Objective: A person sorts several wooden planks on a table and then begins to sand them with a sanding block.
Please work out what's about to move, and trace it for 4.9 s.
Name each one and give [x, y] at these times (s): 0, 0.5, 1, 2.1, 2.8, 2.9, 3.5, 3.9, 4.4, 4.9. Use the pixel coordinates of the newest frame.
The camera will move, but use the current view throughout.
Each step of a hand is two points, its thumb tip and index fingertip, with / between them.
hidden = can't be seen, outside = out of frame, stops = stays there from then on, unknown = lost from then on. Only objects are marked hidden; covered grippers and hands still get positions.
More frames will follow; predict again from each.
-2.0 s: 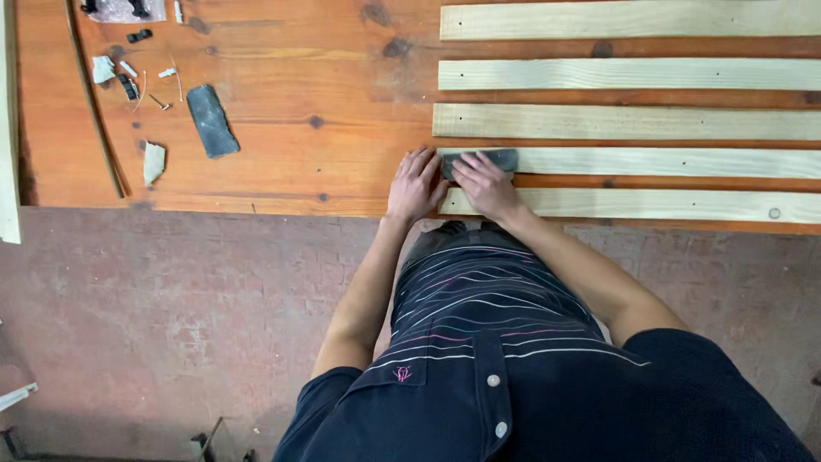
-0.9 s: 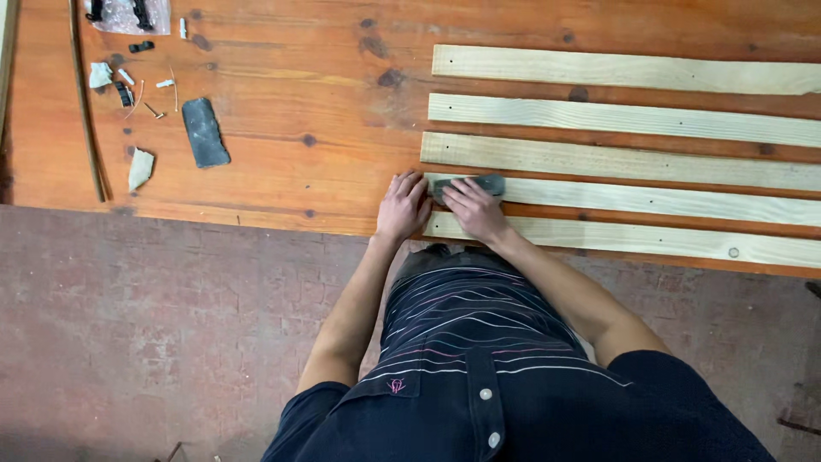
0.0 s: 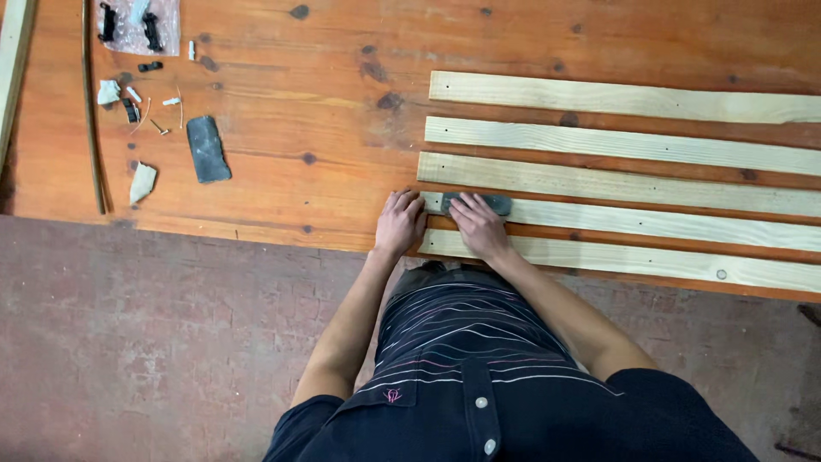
right hand: [457, 218]/[450, 209] [465, 219]/[457, 210] [462, 224]/[453, 216] [444, 218]/[435, 210] [444, 224]/[438, 213] [453, 225]/[446, 214] [452, 225]/[444, 214] [441, 215]/[433, 206] [462, 214]/[453, 204] [469, 224]/[460, 215]

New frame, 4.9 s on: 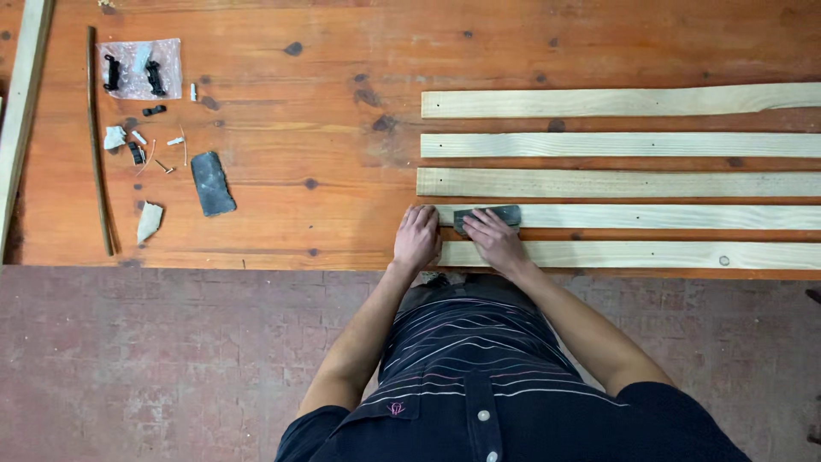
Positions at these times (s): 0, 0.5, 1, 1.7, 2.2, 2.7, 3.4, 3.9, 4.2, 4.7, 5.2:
dark gray sanding block: [488, 218] [479, 224] [483, 216] [491, 223] [483, 218] [490, 214] [492, 217] [511, 214] [495, 219] [492, 210] [510, 208]
left hand: [436, 235]/[437, 214] [445, 239]/[443, 215] [445, 241]/[448, 216] [444, 240]/[448, 217] [446, 242]/[449, 218] [447, 240]/[449, 218] [452, 241]/[454, 219] [453, 240]/[456, 218] [455, 238]/[458, 217] [453, 238]/[457, 216] [463, 231]/[464, 213]
right hand: [472, 234]/[462, 226] [461, 240]/[454, 231] [468, 231]/[459, 223] [473, 240]/[465, 233] [468, 233]/[458, 226] [472, 228]/[465, 218] [477, 234]/[465, 222] [493, 229]/[484, 221] [482, 239]/[470, 229] [477, 228]/[466, 219] [494, 222]/[483, 214]

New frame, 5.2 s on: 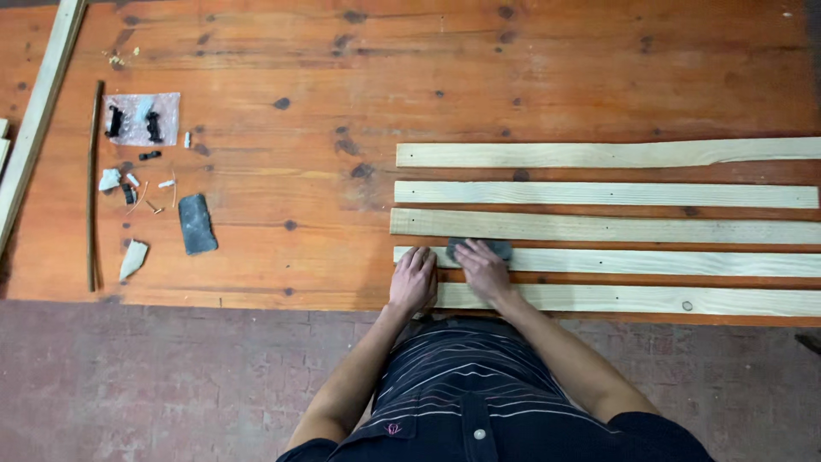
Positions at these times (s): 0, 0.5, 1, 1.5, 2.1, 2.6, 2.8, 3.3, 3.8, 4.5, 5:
dark gray sanding block: [480, 250] [493, 258] [492, 262] [486, 263] [483, 266] [472, 258] [485, 262] [474, 261] [478, 254] [484, 255] [502, 253]
left hand: [434, 272]/[434, 255] [433, 272]/[435, 255] [433, 274]/[435, 255] [434, 275]/[435, 254] [434, 273]/[435, 254] [438, 272]/[435, 255] [440, 274]/[437, 258] [440, 273]/[438, 256] [440, 274]/[438, 256] [442, 274]/[441, 255] [455, 275]/[451, 256]
right hand: [465, 264]/[454, 255] [476, 271]/[467, 262] [475, 277]/[466, 267] [472, 279]/[461, 270] [468, 282]/[458, 273] [456, 273]/[447, 264] [471, 278]/[460, 270] [460, 279]/[449, 269] [462, 268]/[452, 259] [466, 268]/[457, 259] [485, 264]/[476, 255]

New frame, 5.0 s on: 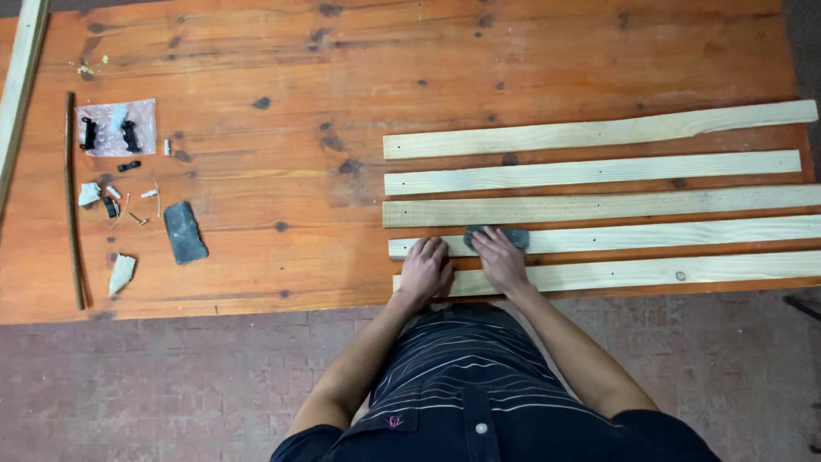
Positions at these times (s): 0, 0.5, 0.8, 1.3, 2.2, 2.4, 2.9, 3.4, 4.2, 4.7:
dark gray sanding block: [496, 237] [510, 244] [483, 245] [498, 240] [487, 244] [501, 252] [487, 245] [508, 240] [500, 243] [519, 249]
left hand: [452, 263]/[447, 245] [456, 262]/[446, 243] [459, 260]/[446, 244] [459, 260]/[446, 244] [458, 263]/[447, 244] [459, 264]/[446, 244] [467, 267]/[452, 244] [465, 268]/[453, 245] [466, 270]/[453, 245] [475, 273]/[463, 246]
right hand: [480, 251]/[471, 242] [494, 256]/[485, 247] [470, 261]/[458, 252] [483, 254]/[473, 245] [471, 259]/[460, 252] [486, 268]/[475, 259] [472, 258]/[462, 250] [490, 252]/[484, 243] [482, 257]/[475, 248] [502, 260]/[493, 252]

